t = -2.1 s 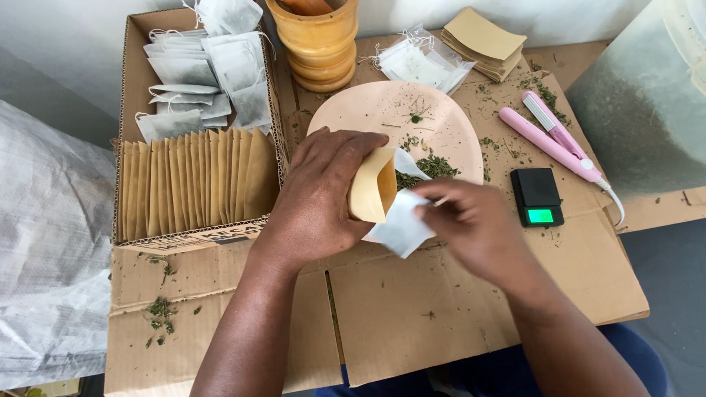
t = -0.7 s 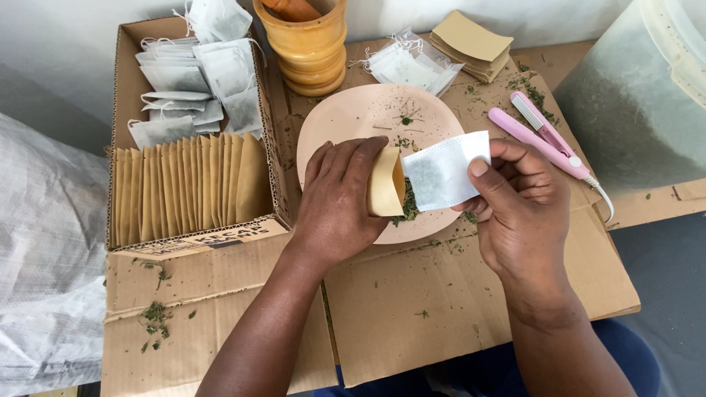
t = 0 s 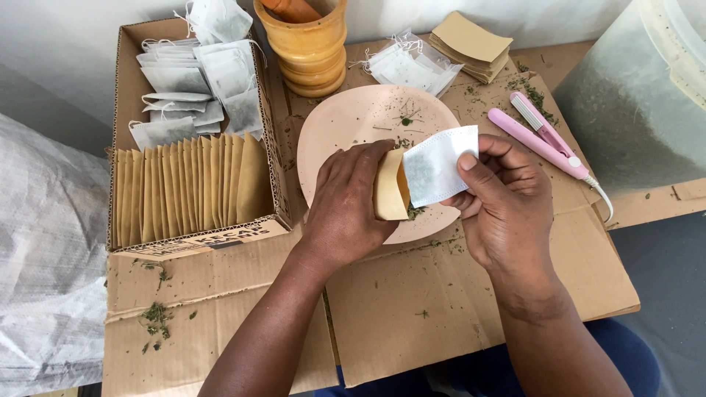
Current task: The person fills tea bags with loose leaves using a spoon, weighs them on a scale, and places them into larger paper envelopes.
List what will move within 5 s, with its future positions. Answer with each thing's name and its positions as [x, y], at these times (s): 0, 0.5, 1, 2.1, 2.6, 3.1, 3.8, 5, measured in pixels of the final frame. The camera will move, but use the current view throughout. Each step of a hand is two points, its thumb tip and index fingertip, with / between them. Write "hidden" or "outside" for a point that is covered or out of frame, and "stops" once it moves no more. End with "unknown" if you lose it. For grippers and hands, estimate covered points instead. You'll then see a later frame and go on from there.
brown paper envelope: [388, 186] [389, 187] [383, 182] [390, 188] [395, 190] [400, 216] [403, 239] [431, 186]
filled white tea bag: [439, 167] [438, 169] [433, 177] [419, 182] [419, 187] [428, 218] [428, 257] hidden
left hand: [400, 212]/[391, 145] [396, 214]/[392, 148] [394, 211]/[384, 140] [394, 211]/[389, 147] [389, 227]/[397, 150] [405, 249]/[426, 178] [408, 266]/[455, 217] [372, 169]/[398, 167]
right hand: [462, 160]/[466, 142] [461, 163]/[468, 153] [457, 175]/[461, 163] [429, 186]/[442, 156] [436, 180]/[429, 169] [437, 205]/[416, 208] [424, 245]/[436, 246] [446, 209]/[427, 185]

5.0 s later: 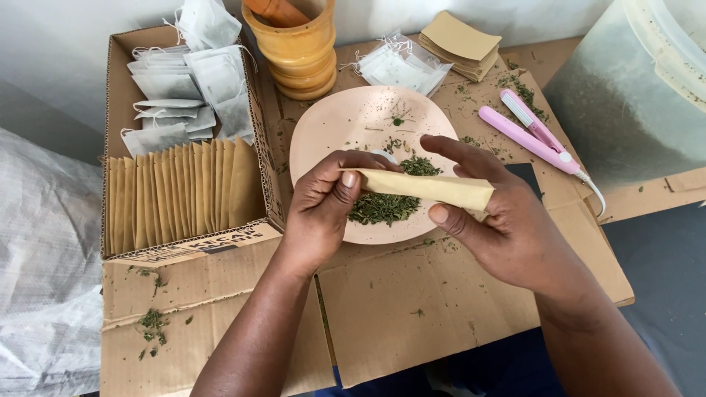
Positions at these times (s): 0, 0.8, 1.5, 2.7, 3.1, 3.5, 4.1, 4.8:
brown paper envelope: [417, 186] [385, 192] [371, 203] stops
left hand: [358, 171]/[385, 169] [366, 176]/[349, 131] [338, 164]/[337, 136] [334, 166]/[337, 139] [320, 165]/[331, 133] [323, 164]/[334, 134] [328, 166]/[345, 135] [315, 163]/[341, 136]
right hand: [433, 209]/[414, 185] [424, 212]/[398, 195] [391, 226]/[387, 199] [395, 234]/[393, 236] [386, 233]/[410, 238] [387, 231]/[409, 232] [391, 233]/[389, 223] [397, 222]/[408, 228]

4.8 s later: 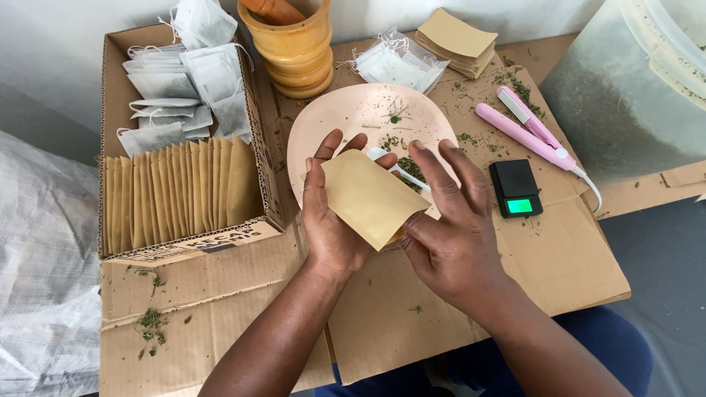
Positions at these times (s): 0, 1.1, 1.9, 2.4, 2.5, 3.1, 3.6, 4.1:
brown paper envelope: [368, 197] [374, 198] [369, 191] [373, 192] [376, 189] [436, 173] [404, 211] [401, 204]
left hand: [312, 160]/[338, 133] [334, 165]/[352, 144] [319, 162]/[341, 142] [326, 161]/[344, 140] [330, 162]/[340, 137] [383, 198]/[381, 143] [397, 185]/[391, 197] [400, 184]/[403, 179]
right hand: [395, 218]/[406, 224] [386, 229]/[402, 241] [418, 219]/[416, 202] [413, 232]/[403, 220] [418, 229]/[408, 218] [455, 163]/[477, 136] [412, 186]/[424, 151] [425, 177]/[440, 147]

